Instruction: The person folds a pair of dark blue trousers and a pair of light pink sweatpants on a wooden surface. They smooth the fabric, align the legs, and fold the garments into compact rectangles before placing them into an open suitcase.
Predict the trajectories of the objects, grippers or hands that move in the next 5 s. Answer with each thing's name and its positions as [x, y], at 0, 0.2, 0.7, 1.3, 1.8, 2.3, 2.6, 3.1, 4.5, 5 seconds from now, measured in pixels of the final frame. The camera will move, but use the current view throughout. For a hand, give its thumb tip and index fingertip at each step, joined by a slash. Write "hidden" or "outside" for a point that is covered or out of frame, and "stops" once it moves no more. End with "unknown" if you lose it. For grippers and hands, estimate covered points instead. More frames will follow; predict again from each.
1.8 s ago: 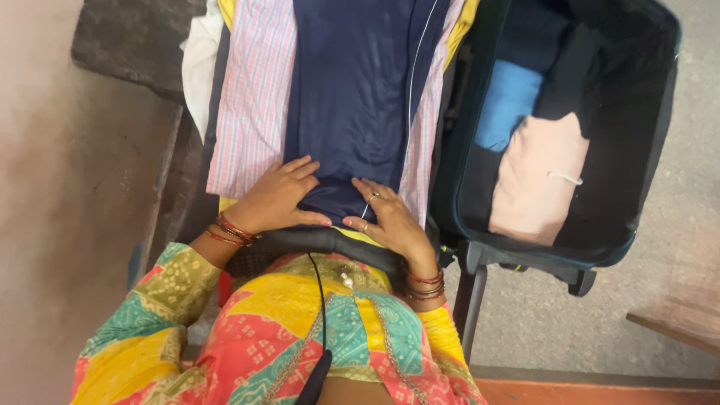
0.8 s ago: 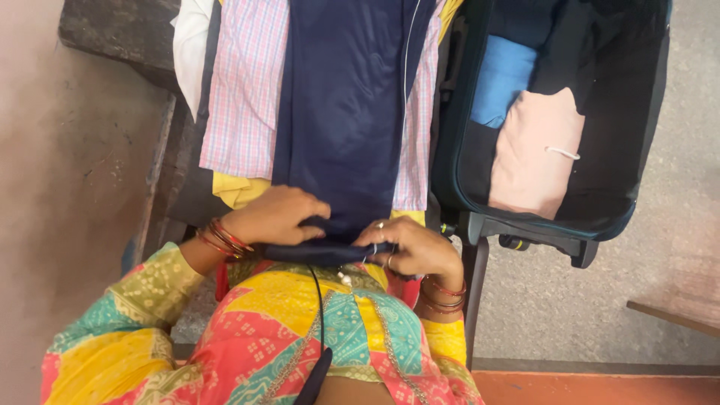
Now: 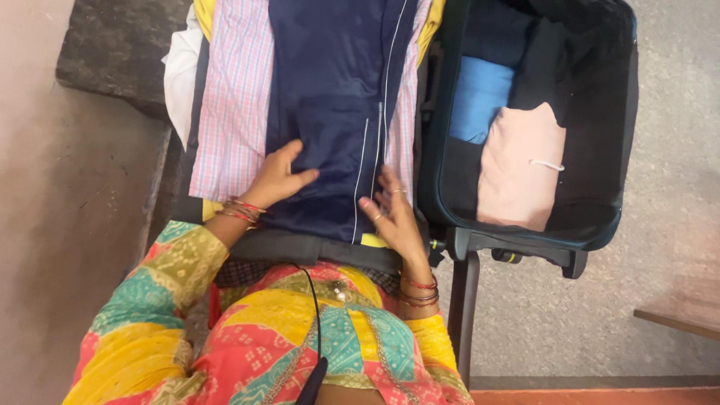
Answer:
dark blue trousers: [332, 96] [330, 98] [331, 97] [322, 86] [333, 89] [338, 83] [343, 76] [340, 62] [338, 58] [332, 57]
left hand: [322, 176]/[316, 145] [321, 258]/[326, 242] [380, 134]/[367, 123] [358, 100]/[359, 102] [256, 80]/[251, 74] [274, 86]/[272, 79] [277, 83]/[273, 73] [279, 75]/[278, 66] outside outside
right hand: [364, 203]/[386, 169] [393, 182]/[401, 162] [343, 208]/[350, 181] [375, 192]/[382, 173] [363, 193]/[368, 175] [356, 218]/[354, 177] [384, 99]/[396, 42] [390, 13]/outside outside [410, 9]/outside

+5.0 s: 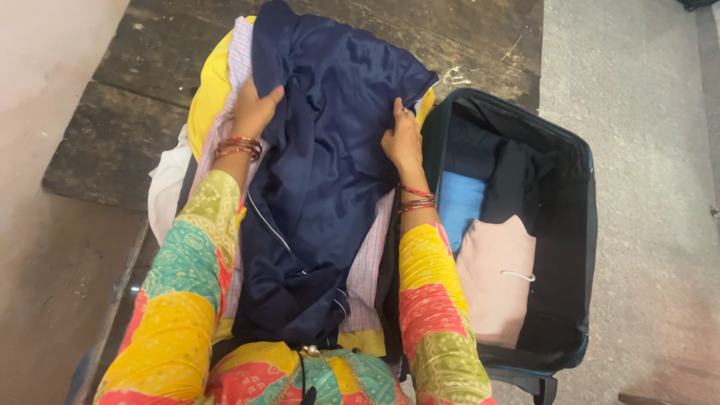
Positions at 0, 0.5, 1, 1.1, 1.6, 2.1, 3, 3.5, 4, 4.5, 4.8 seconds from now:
dark blue trousers: [324, 169] [325, 169] [316, 176] [318, 172] [330, 144] [325, 148] [340, 187] [339, 213] [346, 223] [369, 211] [378, 226]
left hand: [282, 88]/[268, 74] [281, 108]/[265, 105] [289, 150]/[286, 140] [288, 129]/[262, 110] [289, 68]/[254, 23] [283, 188]/[258, 157] [298, 203]/[276, 188] [278, 231]/[275, 218] [252, 246]/[231, 218] [333, 311]/[314, 277] [332, 308]/[341, 300]
right hand: [393, 130]/[403, 94] [379, 110]/[437, 96] [364, 158]/[367, 137] [375, 133]/[378, 115] [381, 114]/[423, 75] [364, 147]/[375, 109] [335, 246]/[350, 206] [316, 367]/[312, 324] [344, 329]/[357, 301] [353, 328]/[368, 289] [381, 317]/[389, 298]

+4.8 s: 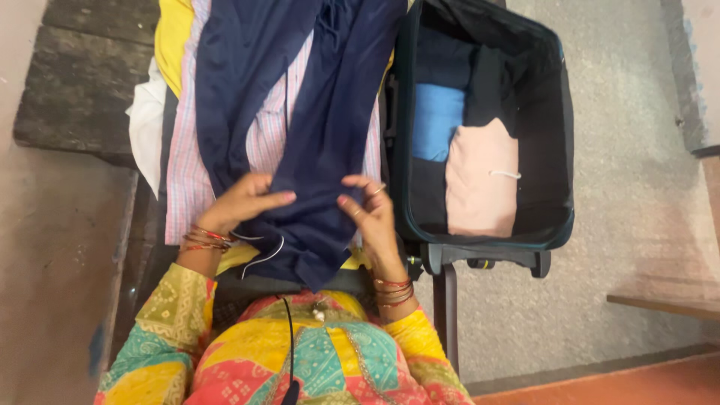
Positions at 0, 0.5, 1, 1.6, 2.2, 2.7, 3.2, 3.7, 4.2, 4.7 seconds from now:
dark blue trousers: [326, 113] [320, 109] [323, 118] [324, 106] [328, 87] [331, 74] [328, 60] [327, 58] [319, 68] [315, 81]
left hand: [291, 200]/[300, 194] [296, 170]/[300, 153] [312, 218]/[310, 201] [306, 158]/[293, 129] [326, 25]/[304, 8] outside outside outside [309, 27]/outside [281, 199]/[272, 156]
right hand: [339, 202]/[345, 184] [358, 176]/[342, 160] [352, 215]/[357, 202] [337, 228]/[348, 180] [294, 181]/[306, 142] [293, 178]/[306, 139] [293, 170]/[309, 132] [294, 169]/[308, 131] [291, 177]/[304, 138] [296, 183]/[306, 145]

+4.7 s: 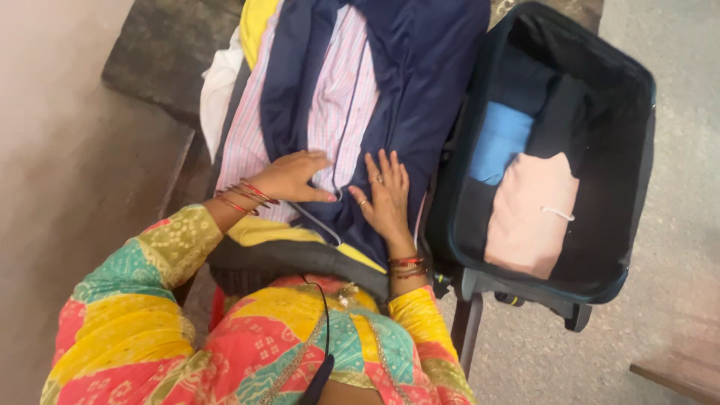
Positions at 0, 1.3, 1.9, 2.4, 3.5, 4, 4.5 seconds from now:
dark blue trousers: [394, 96] [342, 111] [333, 105] [338, 100] [361, 87] [374, 83] [364, 85]
left hand: [331, 201]/[331, 158] [259, 136]/[271, 112] [261, 173]/[244, 121] [321, 156]/[319, 132] [351, 89]/[341, 79] [361, 29]/[357, 11] [396, 14]/[383, 18]
right hand: [350, 189]/[369, 156] [336, 186]/[342, 165] [336, 214]/[342, 179] [358, 163]/[373, 129] [333, 157]/[348, 120] [333, 154]/[348, 119] [336, 166]/[343, 139]

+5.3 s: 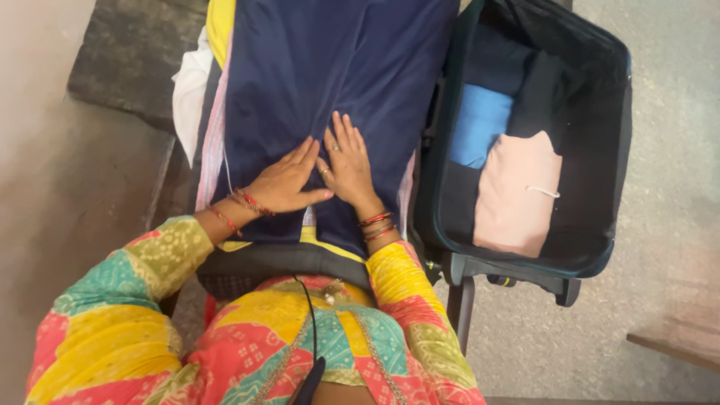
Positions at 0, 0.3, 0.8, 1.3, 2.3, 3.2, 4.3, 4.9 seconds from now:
dark blue trousers: [326, 90] [326, 100] [325, 104] [320, 103] [351, 100] [341, 109] [336, 76] [329, 53]
left hand: [328, 194]/[314, 145] [309, 215]/[297, 192] [307, 201]/[305, 191] [323, 221]/[320, 175] [363, 51]/[351, 31] [372, 70]/[368, 24] [372, 151]/[367, 85] [340, 67]/[332, 73]
right hand: [317, 162]/[325, 127] [317, 205]/[333, 176] [314, 207]/[315, 197] [339, 221]/[366, 188] [326, 197]/[344, 153] [326, 197]/[340, 151] [380, 69]/[417, 47] [339, 66]/[353, 33]

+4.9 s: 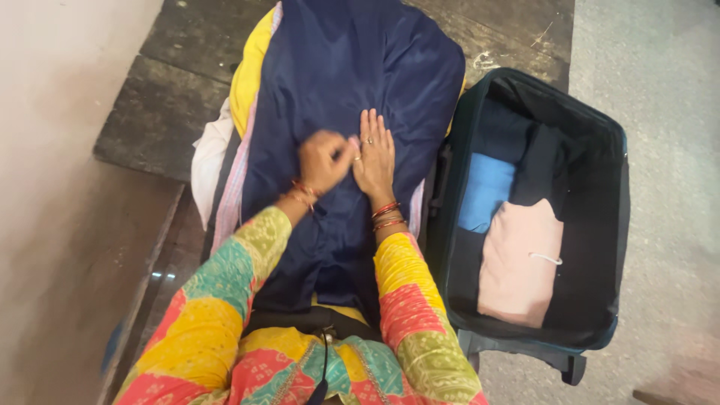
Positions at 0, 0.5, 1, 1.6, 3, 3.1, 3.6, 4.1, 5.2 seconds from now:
dark blue trousers: [343, 129] [343, 133] [346, 128] [346, 140] [329, 199] [328, 200] [325, 210] [325, 204] [336, 195]
left hand: [353, 143]/[345, 147] [304, 29]/[292, 29] unknown
right hand: [352, 140]/[366, 111] [352, 137]/[368, 108] [355, 135]/[371, 106] [358, 138]/[372, 109] [343, 286]/[355, 239] [340, 293]/[351, 244] [344, 291]/[348, 253] [345, 287]/[349, 253] [346, 336]/[348, 296]

